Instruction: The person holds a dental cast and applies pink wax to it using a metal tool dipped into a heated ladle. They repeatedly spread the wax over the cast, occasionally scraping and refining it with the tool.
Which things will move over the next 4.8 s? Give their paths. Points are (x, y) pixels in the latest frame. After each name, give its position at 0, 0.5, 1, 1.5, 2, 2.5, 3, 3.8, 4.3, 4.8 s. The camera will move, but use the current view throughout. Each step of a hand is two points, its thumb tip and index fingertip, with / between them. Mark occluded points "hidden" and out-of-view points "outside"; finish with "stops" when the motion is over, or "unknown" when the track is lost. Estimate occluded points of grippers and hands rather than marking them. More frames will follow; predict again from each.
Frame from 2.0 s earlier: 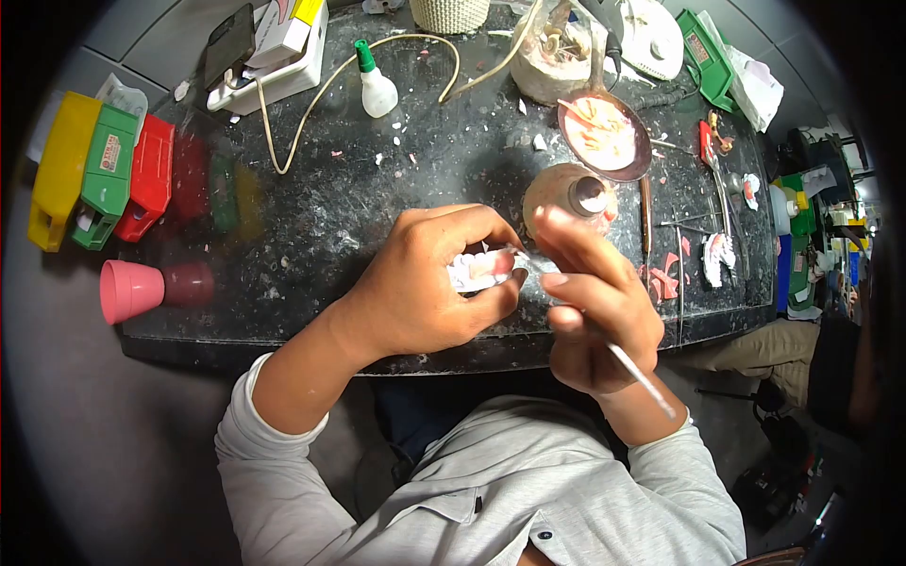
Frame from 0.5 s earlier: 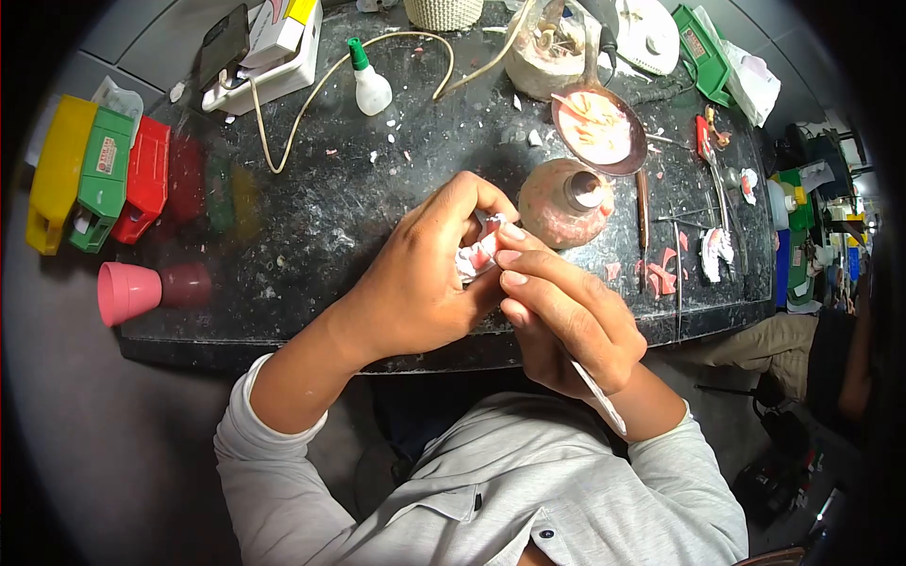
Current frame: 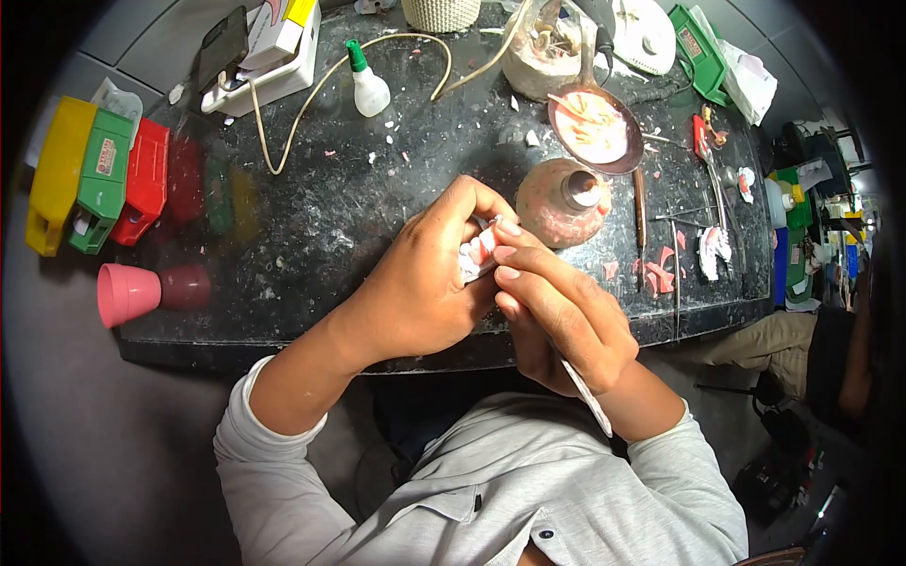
metal wax tool: (561, 355) (564, 348) (564, 345) (574, 338) (601, 310) (568, 335) (558, 346) (572, 333) (580, 324) (589, 317)
left hand: (508, 281)/(511, 217) (504, 265)/(512, 240) (498, 275)/(512, 252) (499, 290)/(504, 266) (507, 297)/(513, 264) (502, 256)/(510, 222) (500, 253)/(507, 215) (497, 268)/(506, 232) (490, 273)/(503, 242) (497, 284)/(503, 254)
right hand: (499, 286)/(507, 267) (503, 290)/(515, 263) (504, 287)/(516, 257) (504, 297)/(514, 271) (538, 267)/(548, 243) (512, 292)/(518, 259) (494, 286)/(509, 260) (515, 285)/(517, 256) (515, 285)/(523, 249) (524, 284)/(531, 256)

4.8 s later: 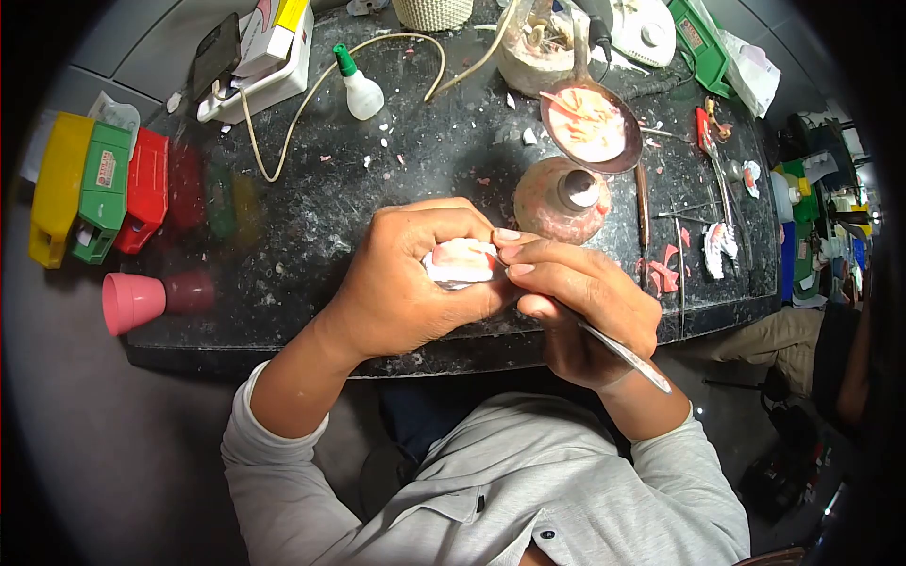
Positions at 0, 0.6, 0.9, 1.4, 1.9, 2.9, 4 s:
white dental cast with pink wax: (462, 262) (466, 292) (469, 273) (465, 264) (461, 265) (466, 258) (491, 250)
metal wax tool: (585, 324) (607, 315) (614, 310) (572, 340) (580, 336) (621, 307) (601, 327)
left hand: (493, 288)/(498, 258) (508, 327)/(506, 279) (511, 286)/(501, 245) (507, 265)/(503, 232) (500, 271)/(500, 242) (520, 296)/(512, 252) (499, 301)/(527, 194)
right hand: (517, 291)/(525, 261) (549, 308)/(538, 275) (589, 286)/(573, 251) (507, 301)/(513, 272) (528, 300)/(524, 269) (590, 298)/(574, 264) (541, 321)/(544, 268)

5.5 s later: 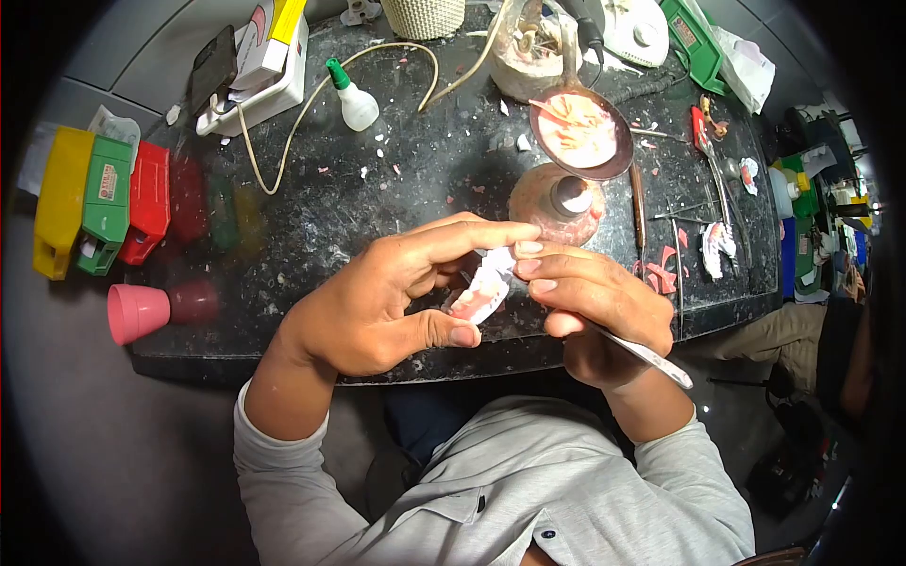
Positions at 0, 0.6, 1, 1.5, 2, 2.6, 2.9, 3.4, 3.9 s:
white dental cast with pink wax: (481, 287) (479, 297) (471, 276) (455, 233) (467, 256) (442, 303) (452, 277) (445, 288) (447, 291)
metal wax tool: (597, 330) (591, 336) (643, 304) (603, 314) (608, 316) (572, 357) (573, 342) (560, 347) (561, 347)
left hand: (490, 352)/(519, 232) (484, 361)/(521, 240) (493, 351)/(490, 241) (491, 312)/(476, 163) (436, 194)/(503, 250) (442, 188)/(490, 274) (450, 180)/(495, 247) (478, 232)/(484, 262) (473, 230)/(486, 266)
right hand: (528, 320)/(531, 281) (519, 335)/(522, 292) (630, 324)/(600, 271) (550, 310)/(553, 271) (567, 316)/(563, 275) (511, 373)/(509, 322) (510, 357)/(513, 304) (495, 343)/(498, 301) (495, 341)/(501, 302)

